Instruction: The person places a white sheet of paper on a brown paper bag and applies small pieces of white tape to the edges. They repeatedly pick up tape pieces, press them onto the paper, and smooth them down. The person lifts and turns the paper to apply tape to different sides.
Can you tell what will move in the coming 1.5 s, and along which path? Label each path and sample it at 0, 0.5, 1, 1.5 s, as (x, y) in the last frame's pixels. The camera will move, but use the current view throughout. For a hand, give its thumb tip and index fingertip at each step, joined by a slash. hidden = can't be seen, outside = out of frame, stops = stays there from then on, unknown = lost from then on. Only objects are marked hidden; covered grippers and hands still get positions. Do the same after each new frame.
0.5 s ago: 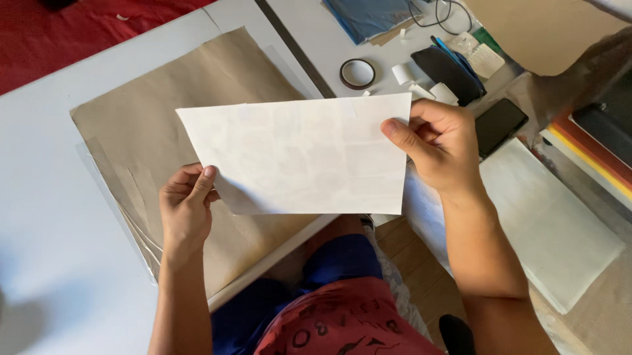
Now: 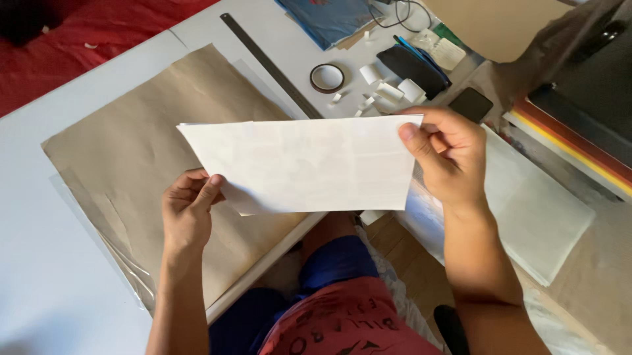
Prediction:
white sheet of paper: (308, 165) (502, 186) (514, 205) (518, 202)
left hand: (219, 176)/(218, 174) (440, 140)/(428, 129) (444, 209)/(458, 177) (443, 202)/(449, 183)
right hand: (406, 128)/(404, 117) (606, 175)/(614, 173) (526, 281)/(583, 234) (521, 272)/(554, 247)

